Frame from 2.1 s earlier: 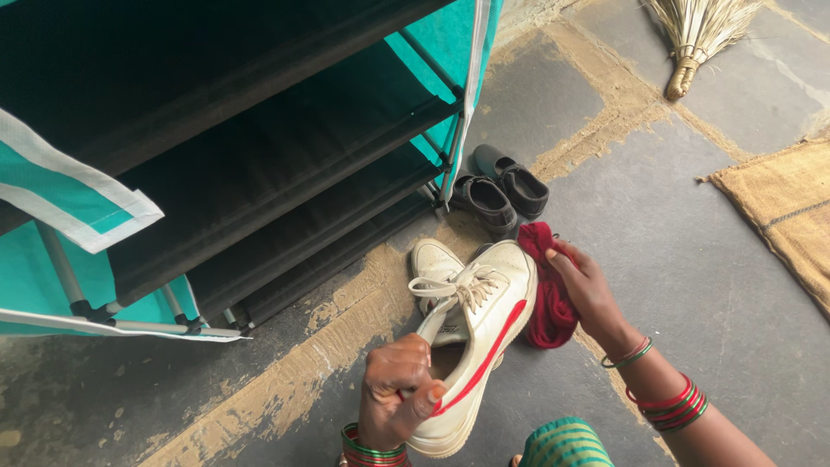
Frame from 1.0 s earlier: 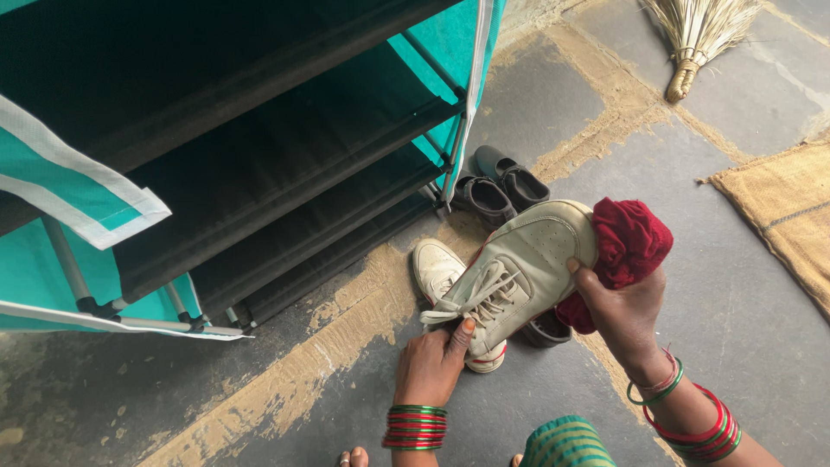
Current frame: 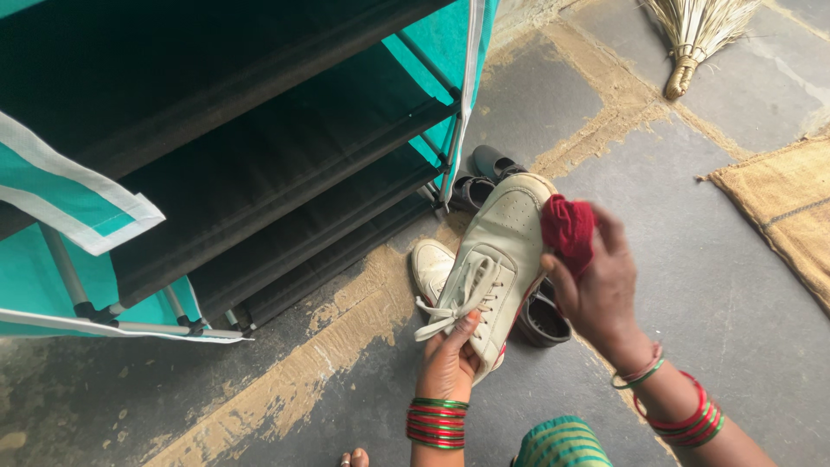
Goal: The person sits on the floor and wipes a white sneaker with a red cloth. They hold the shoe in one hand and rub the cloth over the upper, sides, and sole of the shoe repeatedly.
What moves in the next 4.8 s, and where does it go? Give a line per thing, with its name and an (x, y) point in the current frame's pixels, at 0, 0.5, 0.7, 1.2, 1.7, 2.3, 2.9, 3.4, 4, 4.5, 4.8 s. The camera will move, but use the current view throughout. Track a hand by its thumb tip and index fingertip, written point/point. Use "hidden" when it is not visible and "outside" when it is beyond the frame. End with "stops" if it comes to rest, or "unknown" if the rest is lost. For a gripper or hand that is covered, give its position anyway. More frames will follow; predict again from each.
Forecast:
white sneaker with red stripe: (493, 272) (468, 274) (471, 285) (469, 282) (483, 285) (471, 281) (462, 293) (451, 304) (447, 293) (456, 301) (460, 299)
red cloth: (568, 233) (478, 332) (523, 253) (521, 287) (565, 239) (526, 288) (527, 275) (507, 282) (521, 295) (492, 313) (471, 343)
left hand: (471, 318)/(469, 300) (440, 318)/(446, 306) (446, 322)/(450, 308) (430, 316)/(437, 303) (439, 326)/(445, 311) (442, 323)/(439, 301) (458, 333)/(456, 311) (462, 349)/(460, 334) (443, 329)/(442, 313) (470, 346)/(459, 330) (470, 343)/(462, 324)
right hand: (549, 257)/(569, 221) (493, 341)/(480, 329) (532, 267)/(530, 251) (524, 307)/(527, 277) (569, 245)/(580, 226) (525, 304)/(534, 278) (531, 291)/(537, 268) (512, 296)/(514, 274) (522, 312)/(525, 279) (500, 332)/(500, 300) (490, 354)/(477, 334)

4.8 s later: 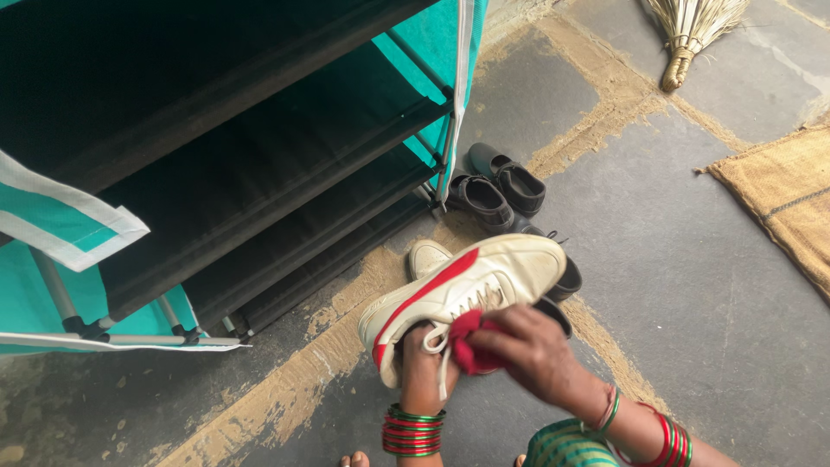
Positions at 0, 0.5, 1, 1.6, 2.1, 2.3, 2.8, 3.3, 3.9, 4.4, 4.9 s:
white sneaker with red stripe: (458, 297) (463, 293) (453, 296) (466, 289) (478, 286) (471, 294) (459, 285) (462, 298) (449, 295) (460, 305) (457, 293)
red cloth: (469, 341) (470, 311) (517, 257) (475, 338) (467, 304) (470, 295) (473, 333) (501, 284) (484, 320) (553, 263) (547, 266)
left hand: (468, 341)/(460, 322) (478, 351)/(468, 322) (460, 346)/(458, 311) (448, 314)/(462, 313) (459, 330)/(475, 325) (469, 338)/(478, 332) (440, 325)/(452, 316) (468, 343)/(477, 325) (449, 321)/(451, 324) (464, 327)/(462, 320) (440, 312)/(441, 303)
right hand: (489, 352)/(475, 332) (486, 346)/(469, 310) (527, 292)/(516, 270) (496, 360)/(481, 348) (481, 319)/(474, 300) (487, 315)/(475, 290) (487, 352)/(477, 339) (514, 289)/(510, 266) (497, 338)/(492, 315) (554, 254)/(557, 237) (541, 269)/(558, 256)

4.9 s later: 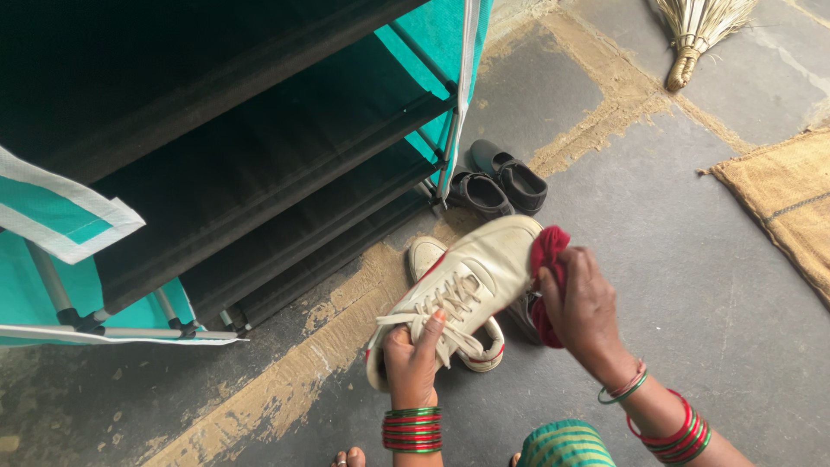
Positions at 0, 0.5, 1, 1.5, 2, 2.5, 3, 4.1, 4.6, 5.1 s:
white sneaker with red stripe: (456, 293) (456, 285) (470, 295) (468, 297) (467, 291) (485, 306) (474, 292) (480, 300) (472, 300) (472, 304)
red cloth: (549, 267) (541, 279) (586, 259) (510, 287) (591, 257) (504, 293) (587, 257) (545, 264) (535, 282) (487, 324)
left hand: (440, 313)/(440, 303) (443, 316)/(440, 302) (489, 337)/(485, 324) (496, 340)/(499, 331) (485, 331)/(490, 320) (512, 343)/(514, 329) (500, 332)/(500, 322) (500, 337)/(499, 329) (497, 339)/(489, 332) (493, 342)/(490, 330)
right hand: (542, 271)/(560, 258) (536, 278)/(552, 269) (588, 252)/(592, 231) (517, 303)/(513, 276) (594, 252)/(599, 238) (522, 306)/(509, 277) (586, 252)/(593, 241) (549, 268)/(553, 253) (536, 290)/(542, 270) (512, 341)/(495, 314)

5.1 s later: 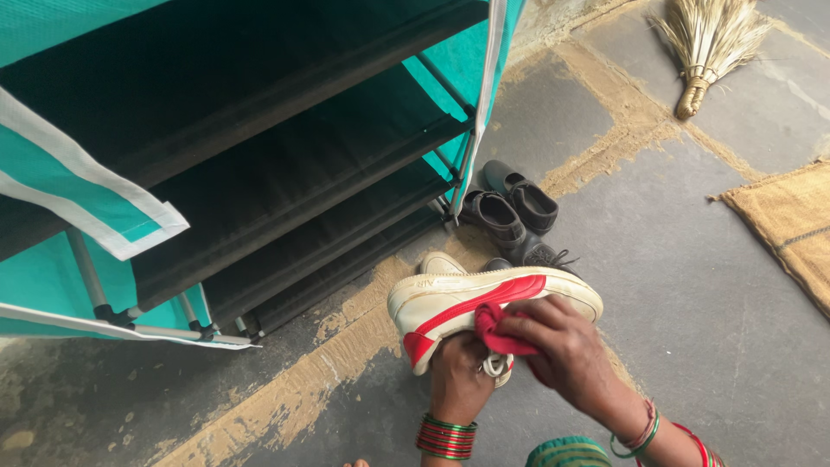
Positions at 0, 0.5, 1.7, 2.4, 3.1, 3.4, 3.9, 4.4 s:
red cloth: (498, 331) (576, 293) (572, 298) (516, 324) (540, 312) (491, 335) (540, 308) (535, 323)
left hand: (502, 349)/(500, 338) (501, 352)/(493, 346) (487, 343)/(483, 342) (492, 349)/(492, 346) (482, 344)/(477, 341) (484, 345)/(483, 341) (478, 338)/(472, 331) (496, 351)/(489, 347)
right hand: (521, 348)/(505, 321) (577, 291)/(579, 276) (570, 297)/(564, 264) (520, 344)/(501, 311) (538, 311)/(542, 283) (510, 359)/(491, 322) (545, 319)/(539, 291) (535, 325)/(526, 297)

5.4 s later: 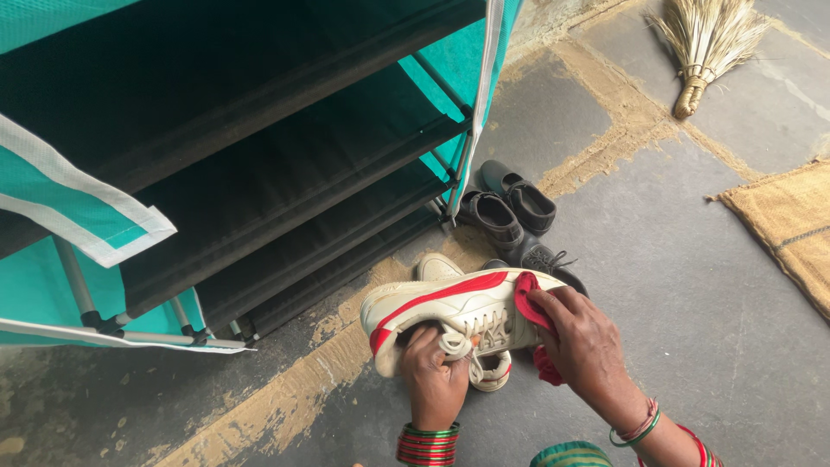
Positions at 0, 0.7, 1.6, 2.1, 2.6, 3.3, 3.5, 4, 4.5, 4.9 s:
white sneaker with red stripe: (464, 317) (455, 316) (442, 304) (464, 321) (441, 310) (451, 312) (452, 306) (464, 299) (468, 296) (475, 295)
red cloth: (533, 311) (528, 306) (529, 329) (539, 307) (544, 302) (519, 328) (522, 331) (540, 310) (555, 306) (539, 328)
left hand: (472, 342)/(467, 332) (463, 342)/(456, 333) (437, 329)/(431, 323) (470, 340)/(462, 332) (435, 328)/(429, 322) (440, 321)/(439, 321) (438, 320)/(439, 320) (428, 321)/(437, 316) (431, 321)/(440, 312) (436, 321)/(446, 312)
right hand: (537, 325)/(533, 293) (537, 323)/(530, 290) (529, 339)/(522, 311) (547, 312)/(533, 273) (548, 315)/(538, 277) (520, 344)/(516, 303) (526, 342)/(519, 308) (545, 312)/(547, 282) (559, 307)/(565, 281) (537, 325)/(544, 298)

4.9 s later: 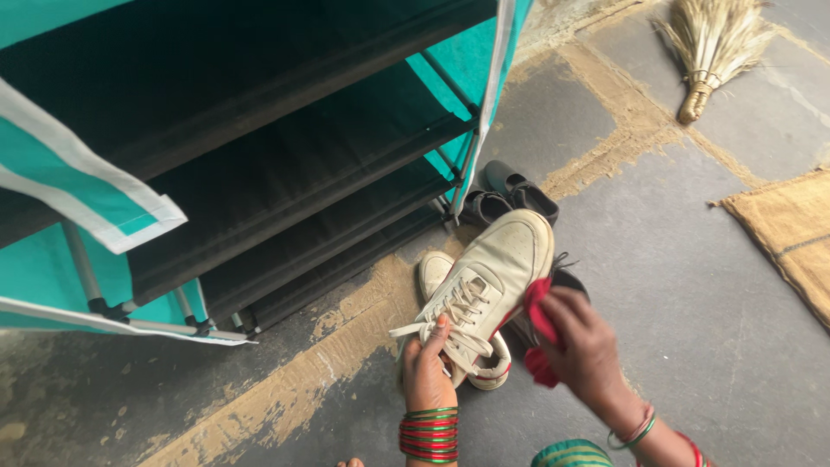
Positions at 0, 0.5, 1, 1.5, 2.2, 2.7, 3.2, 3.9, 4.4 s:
white sneaker with red stripe: (477, 293) (474, 296) (495, 313) (477, 311) (488, 309) (498, 311) (497, 308) (476, 294) (496, 315)
red cloth: (539, 327) (529, 339) (683, 253) (525, 287) (535, 284) (491, 323) (501, 318) (512, 352) (499, 304)
left hand: (438, 318)/(447, 309) (442, 322)/(448, 311) (489, 332)/(488, 326) (470, 328)/(472, 321) (489, 331)/(487, 318) (499, 348)/(501, 339) (484, 337)/(496, 331) (463, 328)/(465, 315) (500, 348)/(500, 345)
right hand: (538, 324)/(546, 297) (529, 341)/(540, 318) (686, 255)/(704, 221) (517, 320)/(528, 280) (537, 299)/(540, 275) (501, 339)/(487, 308) (509, 353)/(497, 309) (516, 362)/(511, 343) (512, 341)/(501, 297)

